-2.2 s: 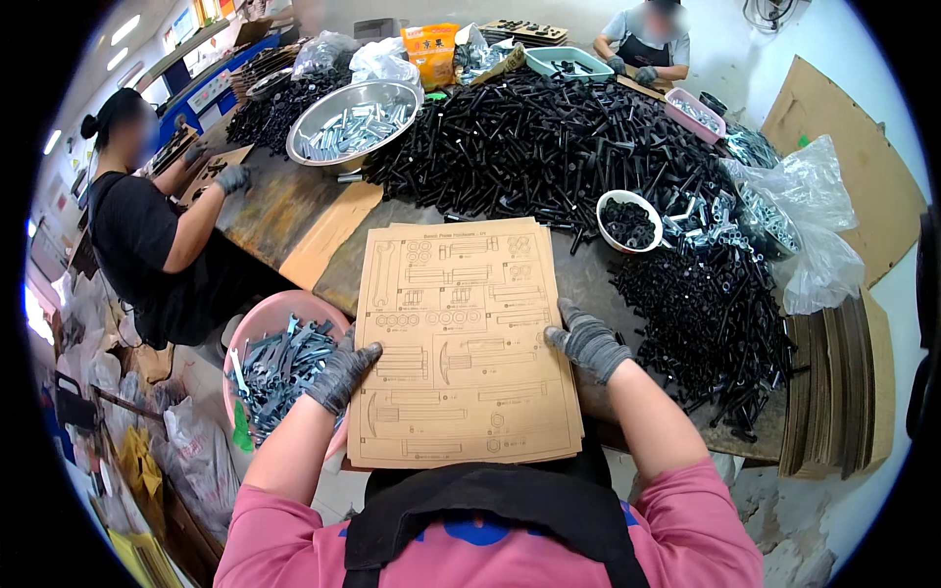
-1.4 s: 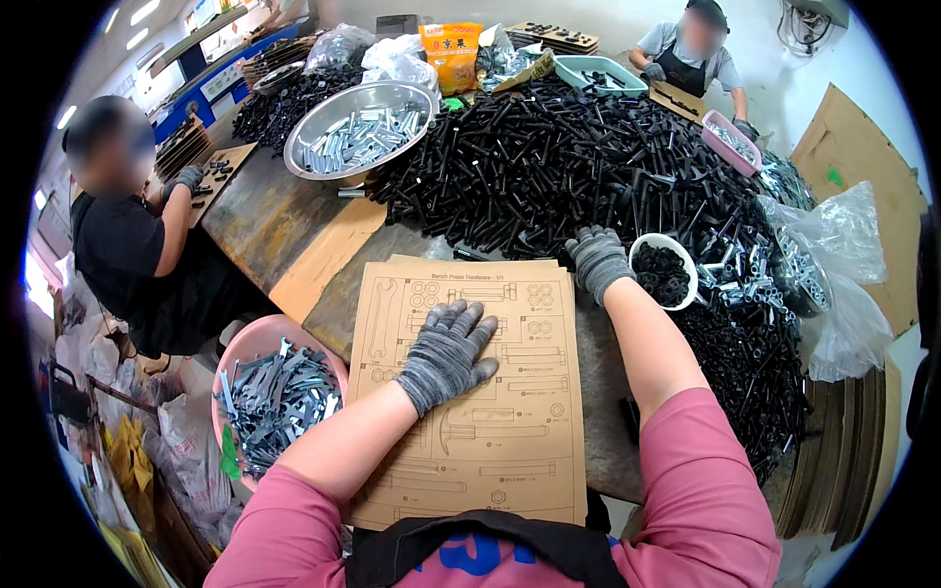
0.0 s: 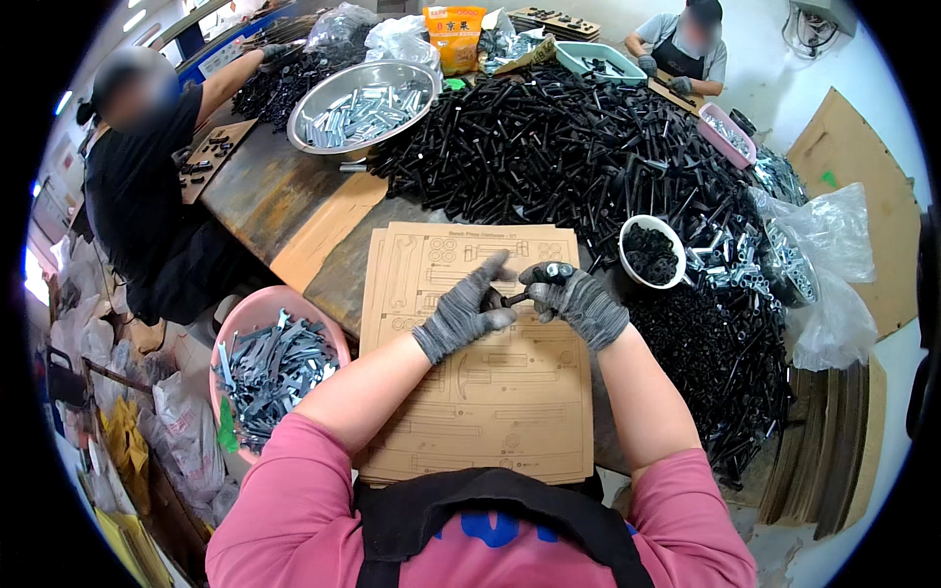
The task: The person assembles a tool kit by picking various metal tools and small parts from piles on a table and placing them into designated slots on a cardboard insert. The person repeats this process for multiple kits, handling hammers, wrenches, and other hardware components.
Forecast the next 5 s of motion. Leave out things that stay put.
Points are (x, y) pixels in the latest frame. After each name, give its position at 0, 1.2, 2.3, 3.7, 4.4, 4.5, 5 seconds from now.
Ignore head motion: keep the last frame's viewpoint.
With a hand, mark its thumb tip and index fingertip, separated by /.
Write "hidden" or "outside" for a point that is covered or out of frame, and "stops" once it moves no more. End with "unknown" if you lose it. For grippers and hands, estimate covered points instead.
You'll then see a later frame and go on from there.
pair of short black bolts: (515, 298) (456, 276) stops
pair of short black bolts: (550, 273) (514, 283) (508, 276) (499, 280) stops
flat silver wrenches: hidden hidden hidden hidden (255, 346) (253, 339) (399, 313)
left hand: (513, 315)/(511, 263) (449, 285)/(452, 266) (450, 285)/(454, 267) (280, 334)/(265, 323) (260, 345)/(259, 331) (263, 344)/(261, 332) (399, 331)/(408, 326)
right hand: (531, 289)/(523, 282) (525, 264)/(537, 243) (514, 287)/(518, 271) (535, 270)/(534, 258) (529, 268)/(527, 257) (530, 269)/(527, 258) (439, 294)/(440, 285)

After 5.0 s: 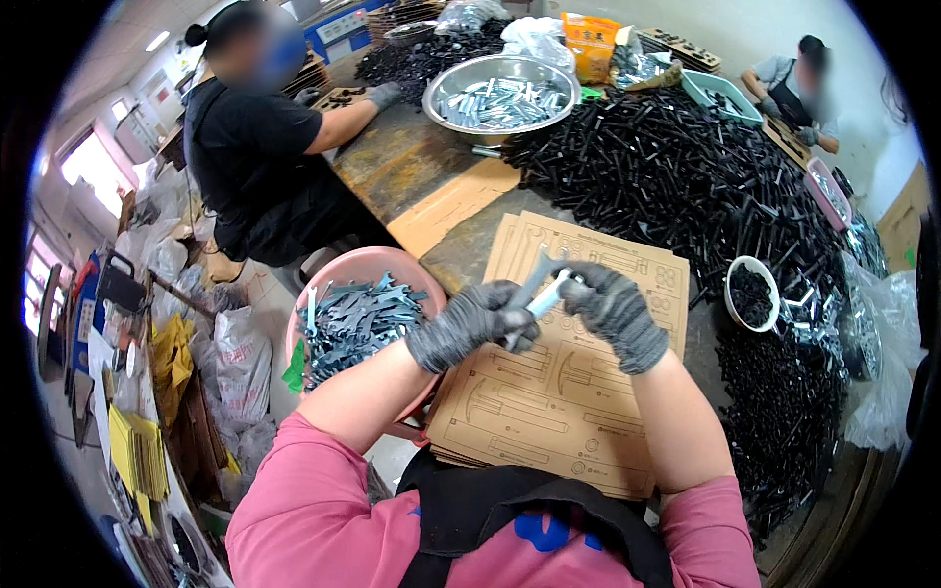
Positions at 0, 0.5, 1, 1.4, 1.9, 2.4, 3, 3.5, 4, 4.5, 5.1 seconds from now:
flat silver wrenches: (538, 294) (574, 288) (523, 242) (532, 254) stops
pair of medium black bolts: hidden hidden hidden (702, 416) (702, 416) (700, 425) (697, 434) (715, 416) (658, 329) stops
left hand: (525, 312)/(530, 311) (572, 291)/(582, 270) (537, 236)/(529, 224) (532, 264)/(520, 253) (536, 266)/(522, 249) (566, 271)/(564, 247) (681, 413)/(695, 412) (691, 408)/(688, 398) (641, 325)/(630, 315) (633, 331)/(641, 310) (629, 327)/(645, 305)
right hand: (567, 287)/(566, 279) (608, 298)/(601, 288) (583, 363)/(581, 349) (590, 373)/(588, 359) (590, 373)/(587, 360) (681, 390)/(680, 376) (762, 468)/(776, 459) (810, 448)/(832, 427) (817, 433)/(828, 422) (836, 420)/(843, 414) (819, 435)/(832, 418)

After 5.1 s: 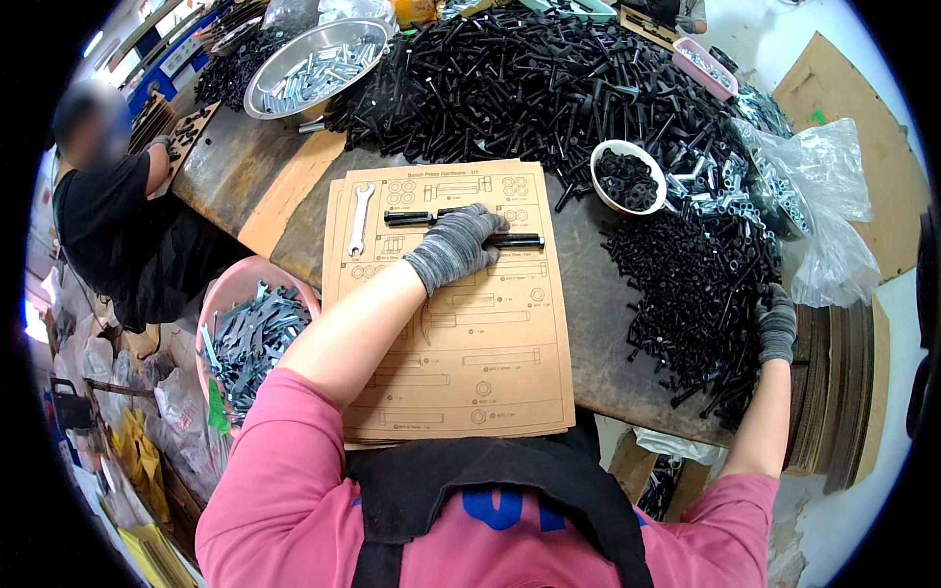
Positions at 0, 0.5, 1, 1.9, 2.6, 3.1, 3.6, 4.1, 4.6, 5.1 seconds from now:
long black hex bolt: hidden hidden hidden (503, 320) (407, 402) (413, 416) stops
silver metal sleeve: hidden hidden hidden hidden hidden hidden hidden hidden (487, 287) (467, 301)
left hand: (490, 252)/(500, 223) (446, 266)/(450, 242) (492, 279)/(489, 269) (457, 265)/(456, 241) (378, 414)/(379, 391) (385, 428)/(386, 407) (430, 301)/(425, 286) (439, 291)/(434, 285) stops
right hand: (760, 301)/(769, 281) (671, 244)/(683, 222) (559, 263)/(557, 241) (510, 336)/(513, 319) (457, 408)/(453, 396) (458, 416)/(455, 408) (613, 280)/(612, 267) (714, 193)/(722, 195) (507, 285)/(508, 271) (488, 307)/(486, 292)

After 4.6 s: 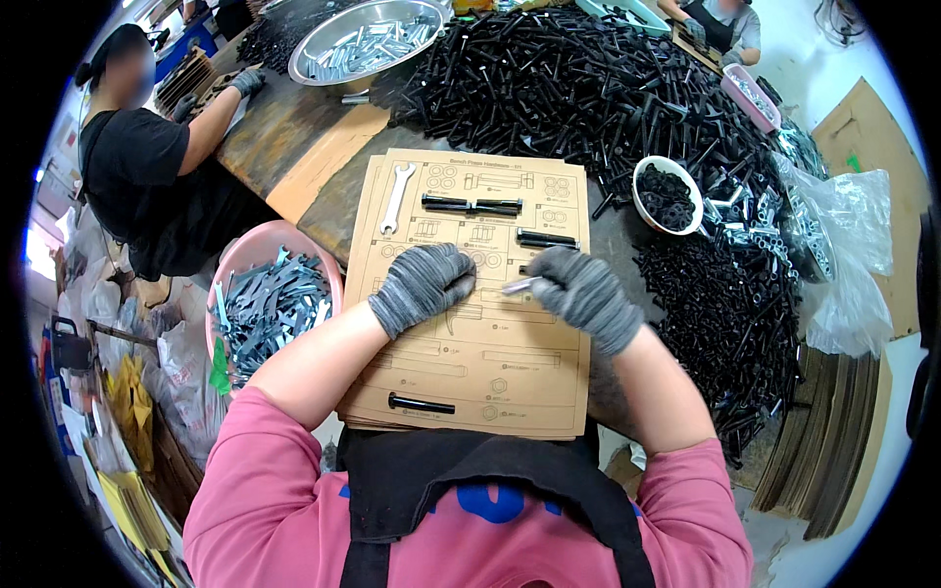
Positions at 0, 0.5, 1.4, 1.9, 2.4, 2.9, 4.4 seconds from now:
silver metal sleeve: (519, 285) (496, 296) stops
black hammer-shaped bolt: hidden hidden hidden hidden hidden (672, 160) (497, 311)
black hammer-shaped bolt: hidden hidden hidden hidden hidden (680, 176) (436, 336)
left hand: (468, 283)/(465, 275) (470, 281)/(465, 273) (459, 294)/(455, 286) (460, 294)/(457, 284) (464, 293)/(460, 286) (467, 283)/(460, 277) (401, 341)/(402, 300)
right hand: (537, 286)/(540, 271) (514, 304)/(514, 289) (695, 165)/(687, 157) (693, 170)/(680, 156) (705, 170)/(701, 167) (677, 194)/(674, 177) (477, 367)/(479, 340)

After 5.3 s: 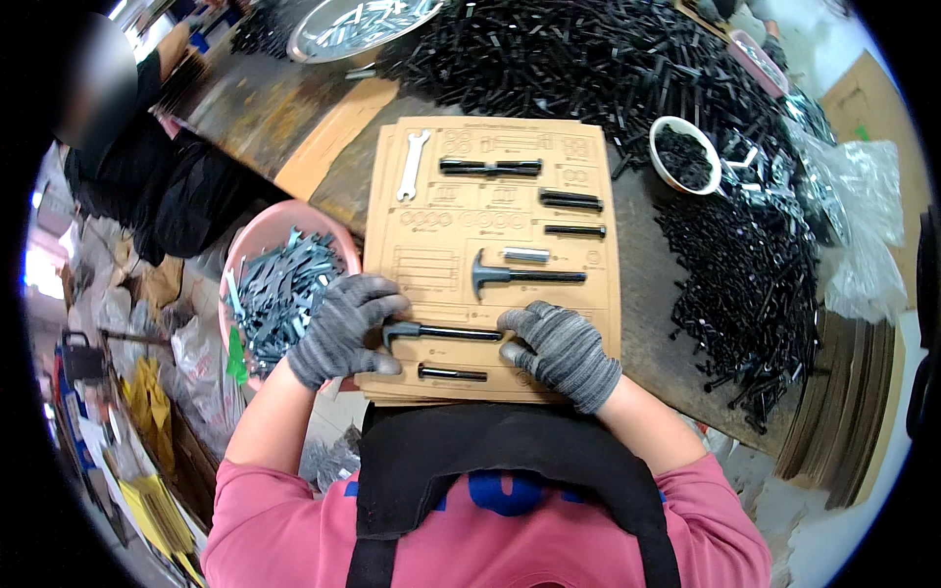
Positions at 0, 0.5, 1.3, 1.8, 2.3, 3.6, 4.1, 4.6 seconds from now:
bunch of small black screws: hidden hidden (684, 297) (658, 234) (505, 195) stops
left hand: (400, 364)/(401, 303) (617, 301)/(642, 267) (665, 293)/(672, 293) (632, 232)/(641, 230) (489, 197)/(500, 188) (500, 208)/(499, 190) (628, 254)/(640, 230) (656, 308)/(672, 304)
right hand: (512, 346)/(514, 324) (674, 331)/(692, 317) (676, 319)/(679, 321) (683, 306)/(684, 294) (541, 200)/(536, 192) (537, 181)/(535, 174) (703, 297)/(709, 294) (672, 336)/(679, 326)

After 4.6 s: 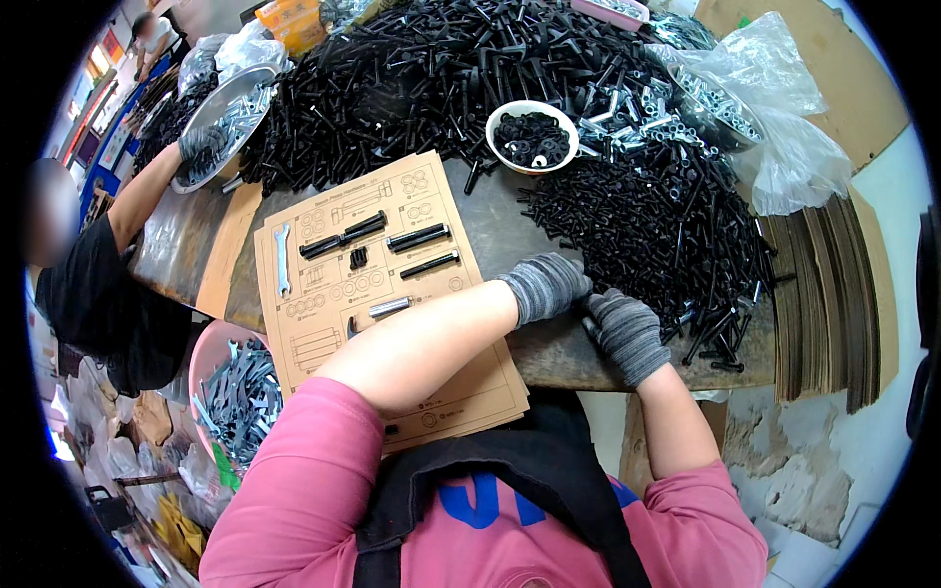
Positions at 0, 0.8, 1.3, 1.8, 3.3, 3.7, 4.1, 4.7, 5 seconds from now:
printed cardboard insert sheet: (382, 304) (382, 304) (382, 304) (382, 304) (382, 304) (380, 309) (381, 307) (341, 316) (265, 326)
bunch of small black screws: (587, 298) (376, 246) (325, 280) stops
left hand: (561, 299)/(579, 287) (369, 256)/(377, 242) (325, 290)/(319, 270) (304, 262)/(307, 248) (316, 289)/(307, 264) (316, 455)/(289, 414) (329, 469)/(297, 425) (264, 441)/(256, 418) (194, 401)/(190, 389)
right hand: (589, 320)/(594, 306) (585, 290)/(580, 282) (377, 244)/(379, 246) (328, 253)/(328, 251) (427, 160)/(425, 153) (445, 162)/(435, 152) (452, 156)/(447, 148) (428, 167)/(428, 156) (341, 193)/(346, 188)

